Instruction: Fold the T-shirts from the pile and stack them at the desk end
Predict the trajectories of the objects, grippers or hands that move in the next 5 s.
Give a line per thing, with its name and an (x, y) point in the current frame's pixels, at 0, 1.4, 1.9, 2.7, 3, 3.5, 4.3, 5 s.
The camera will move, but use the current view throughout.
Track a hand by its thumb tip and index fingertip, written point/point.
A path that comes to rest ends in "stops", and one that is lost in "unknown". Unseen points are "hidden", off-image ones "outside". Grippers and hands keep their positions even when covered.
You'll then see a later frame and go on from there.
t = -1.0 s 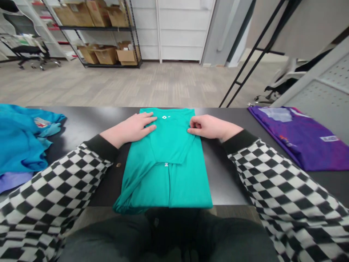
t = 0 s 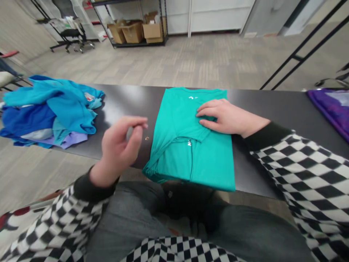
left hand: (141, 128)/(147, 122) (146, 175)/(148, 176) (157, 189)/(162, 187) (147, 172)/(145, 177) (143, 171)/(143, 177) (153, 174)/(150, 179) (153, 177)/(151, 178) (152, 175)/(148, 176)
right hand: (199, 122)/(195, 118) (165, 177)/(165, 174) (170, 192)/(176, 173) (169, 166)/(164, 166) (171, 166)/(169, 167) (174, 166)/(173, 170) (175, 166)/(174, 174) (178, 169)/(187, 173)

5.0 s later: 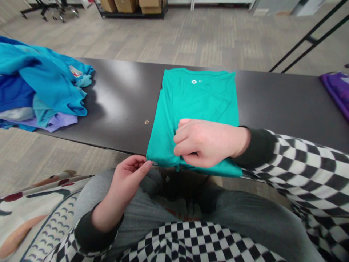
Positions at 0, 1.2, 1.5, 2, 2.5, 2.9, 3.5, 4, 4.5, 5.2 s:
teal green T-shirt: (196, 118) (194, 126) (191, 126) (190, 128) (192, 128) (193, 129) (191, 131) (193, 133) (198, 133) (205, 136)
left hand: (154, 161)/(149, 162) (150, 162)/(151, 163) (148, 168)/(151, 166) (172, 67)/(170, 71) unknown
right hand: (182, 154)/(192, 158) (218, 91)/(225, 98) (222, 93)/(230, 100) (224, 95)/(234, 102) (226, 94)/(236, 100) (227, 89)/(231, 93) (218, 95)/(217, 79) (216, 93)/(221, 76) (221, 85)/(223, 70) (256, 163)/(245, 154)

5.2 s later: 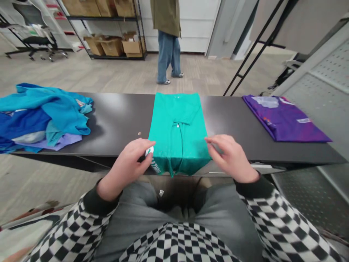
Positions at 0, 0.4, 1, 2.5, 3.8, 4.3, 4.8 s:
teal green T-shirt: (178, 136) (179, 139) (179, 140) (179, 137) (180, 139) (178, 141) (177, 143)
left hand: (151, 153)/(157, 144) (158, 160)/(164, 155) (157, 161)/(164, 156) (147, 167)/(154, 165) (163, 177)/(162, 168) (162, 184)/(164, 175) (162, 189)/(160, 187)
right hand: (207, 146)/(202, 143) (170, 166)/(170, 163) (168, 162)/(169, 164) (180, 164)/(183, 174) (195, 178)/(192, 174) (187, 177)/(188, 172) unknown

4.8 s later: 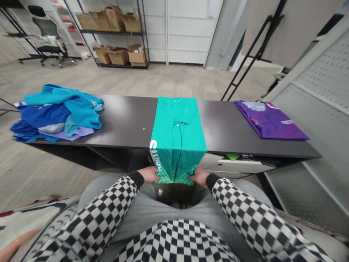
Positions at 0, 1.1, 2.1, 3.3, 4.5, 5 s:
teal green T-shirt: (177, 140) (179, 150) (183, 127) (179, 128) (178, 121) (177, 129)
left hand: (163, 180)/(160, 179) (151, 201)/(155, 187) (159, 122)/(164, 122) (161, 98)/(164, 96) (157, 149)/(163, 136) (144, 151)/(158, 144)

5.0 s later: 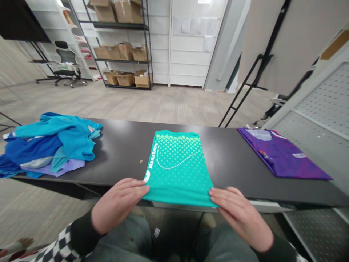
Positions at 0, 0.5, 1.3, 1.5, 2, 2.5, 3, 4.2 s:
teal green T-shirt: (178, 167) (187, 209) (181, 172) (181, 164) (180, 159) (168, 155) (151, 156) (176, 148)
left hand: (137, 197)/(154, 190) (141, 179)/(142, 187) (161, 130)/(157, 131) (162, 126)/(157, 127) (172, 141)/(174, 133) (160, 137)/(159, 128) (149, 155)/(141, 140) (191, 144)/(179, 135)

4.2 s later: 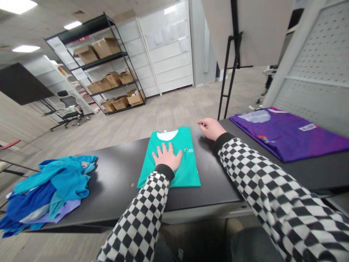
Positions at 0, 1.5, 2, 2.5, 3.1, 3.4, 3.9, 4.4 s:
teal green T-shirt: (170, 158) (169, 181) hidden (290, 212) (305, 79) (293, 124) (307, 130) (315, 140)
left hand: (182, 150)/(170, 143) (147, 217)/(157, 212) unknown
right hand: (200, 125)/(196, 125) (217, 207)/(208, 201) (343, 223)/(301, 211) outside outside outside/(348, 145) outside outside

